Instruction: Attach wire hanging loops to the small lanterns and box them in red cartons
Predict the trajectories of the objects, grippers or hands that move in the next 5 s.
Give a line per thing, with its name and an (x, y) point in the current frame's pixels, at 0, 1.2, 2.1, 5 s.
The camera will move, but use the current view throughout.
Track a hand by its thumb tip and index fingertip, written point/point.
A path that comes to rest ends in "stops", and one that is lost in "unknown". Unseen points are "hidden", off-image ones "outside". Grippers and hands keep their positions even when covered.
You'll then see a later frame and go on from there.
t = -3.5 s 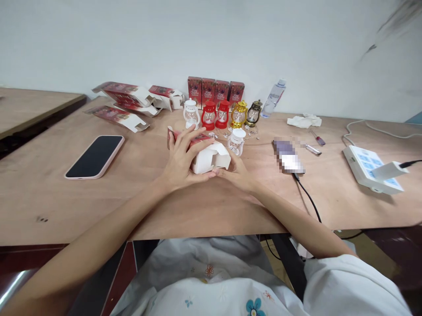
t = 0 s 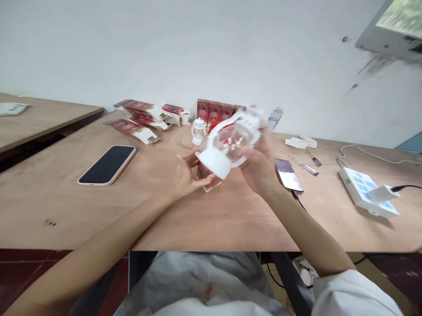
red lantern carton: (208, 178) (213, 172) (210, 178) (246, 116)
small white lantern: (231, 142) (217, 153) hidden hidden
left hand: (213, 177)/(198, 155) (211, 173)/(209, 144) (212, 175)/(213, 159) (252, 142)/(256, 156)
right hand: (235, 146)/(237, 112) (215, 159)/(218, 149) (218, 151)/(210, 145) (244, 118)/(248, 107)

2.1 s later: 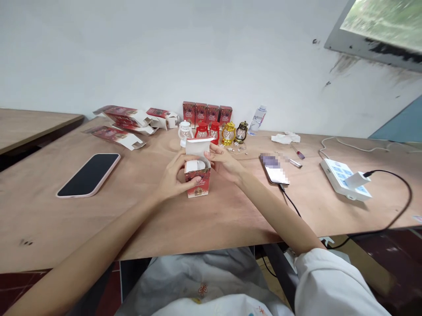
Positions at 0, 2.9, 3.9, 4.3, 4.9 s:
red lantern carton: (198, 179) (232, 116) stops
small white lantern: (185, 133) (185, 133) (186, 125) (157, 143) (163, 146)
left hand: (200, 176)/(199, 160) (231, 141)/(238, 154) (176, 146)/(177, 147) (157, 139)/(156, 142) (164, 141)/(161, 143)
right hand: (202, 152)/(195, 146) (231, 118)/(234, 107) (193, 125)/(192, 119) (178, 147)/(179, 141) (190, 181)/(183, 175)

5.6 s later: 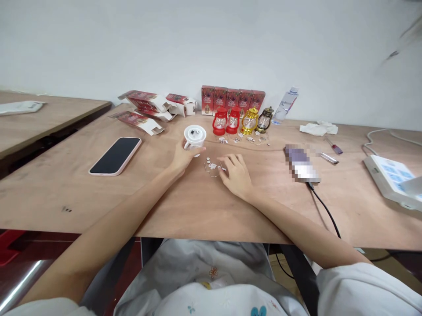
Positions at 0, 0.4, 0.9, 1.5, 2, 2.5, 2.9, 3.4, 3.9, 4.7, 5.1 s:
small white lantern: (194, 140) (201, 150) (207, 154) (213, 158) (217, 162) (193, 141) (197, 145) (203, 150) (208, 154) (192, 142) (199, 147)
left hand: (206, 149)/(197, 136) (210, 156)/(204, 143) (211, 159)/(209, 147) (214, 162)/(213, 151) (219, 167)/(218, 156) (202, 147)/(195, 139) (205, 150)/(199, 140) (207, 156)/(204, 145) (211, 158)/(210, 148) (201, 147)/(193, 136) (206, 152)/(201, 142)
right hand: (220, 169)/(213, 162) (219, 170)/(217, 171) (220, 159)/(221, 159) (220, 163)/(217, 159) (221, 161)/(220, 163) (213, 166)/(211, 160) (208, 165)/(207, 164) (211, 164)/(212, 165) (220, 151)/(218, 153) (212, 156)/(211, 158) (212, 151)/(212, 154)

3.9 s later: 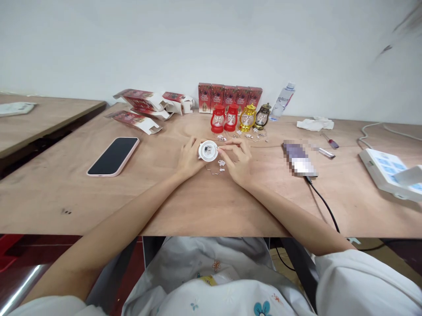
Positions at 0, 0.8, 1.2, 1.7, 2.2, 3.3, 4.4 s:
small white lantern: (208, 152) (192, 139) (200, 145) (209, 151) (210, 154) (210, 154) (213, 156)
small white battery cover: (222, 163) (222, 163) (222, 163) (222, 163) (222, 163) (216, 155) (215, 157)
left hand: (211, 156)/(209, 146) (200, 145)/(192, 134) (205, 150)/(200, 140) (213, 155)/(212, 146) (212, 154)/(211, 146) (216, 159)/(212, 149) (215, 158)/(215, 148)
right hand: (219, 148)/(218, 150) (211, 154)/(210, 156) (211, 149)/(211, 151) (214, 147)/(212, 149) (209, 149)/(216, 144) (216, 159)/(216, 155) (219, 163)/(212, 165)

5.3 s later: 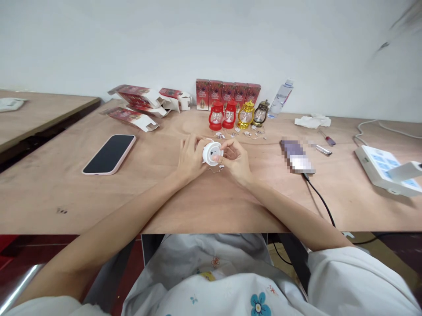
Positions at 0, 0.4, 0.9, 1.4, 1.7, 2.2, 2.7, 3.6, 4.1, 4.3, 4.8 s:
small white lantern: (212, 154) (198, 137) (187, 129) (198, 140) (204, 146) (214, 153) (214, 152) (212, 147) (183, 136) (187, 138) (207, 149)
wire hanging loop: (215, 170) (215, 170) (215, 170) (215, 170) (215, 170) (215, 170) (215, 170) (215, 170) (210, 168) (212, 158) (227, 155)
small white battery cover: (214, 154) (200, 134) (188, 125) (200, 137) (206, 144) (215, 153) (216, 152) (214, 147) hidden hidden hidden
left hand: (214, 154)/(210, 144) (204, 143)/(192, 127) (193, 136)/(183, 123) unknown
right hand: (211, 157)/(221, 151) (218, 151)/(218, 153) (218, 167)/(218, 164) (219, 161)/(218, 163) (217, 147)/(219, 150) (219, 145)/(219, 149) (219, 146)/(219, 149) (222, 143)/(224, 144) (213, 169)/(213, 172) (216, 157)/(215, 161) (228, 145)/(227, 148)

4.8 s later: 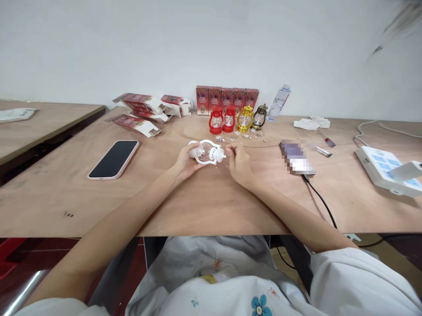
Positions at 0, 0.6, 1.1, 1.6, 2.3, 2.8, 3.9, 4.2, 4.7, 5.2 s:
small white lantern: (207, 153) (211, 155) (211, 153) (209, 152) (208, 152) (209, 149) (208, 145) (223, 145) (225, 144) (229, 144)
wire hanging loop: (226, 158) (230, 156) (229, 154) (230, 153) (229, 153) (232, 150) hidden hidden hidden hidden
left hand: (200, 144)/(204, 143) (205, 147)/(209, 146) (203, 146)/(207, 144) (200, 144)/(206, 142) (201, 145)/(205, 144) (202, 142)/(197, 138) (198, 144)/(204, 142) (211, 153)/(208, 139) (213, 160)/(212, 159) (212, 167)/(225, 151)
right hand: (227, 149)/(227, 151) (230, 148)/(229, 149) (232, 146)/(230, 147) (232, 146)/(229, 148) (230, 149)/(227, 151) (232, 143)/(230, 147) (207, 158)/(218, 142) (215, 154)/(226, 138) (223, 151)/(226, 136) (223, 152)/(227, 136)

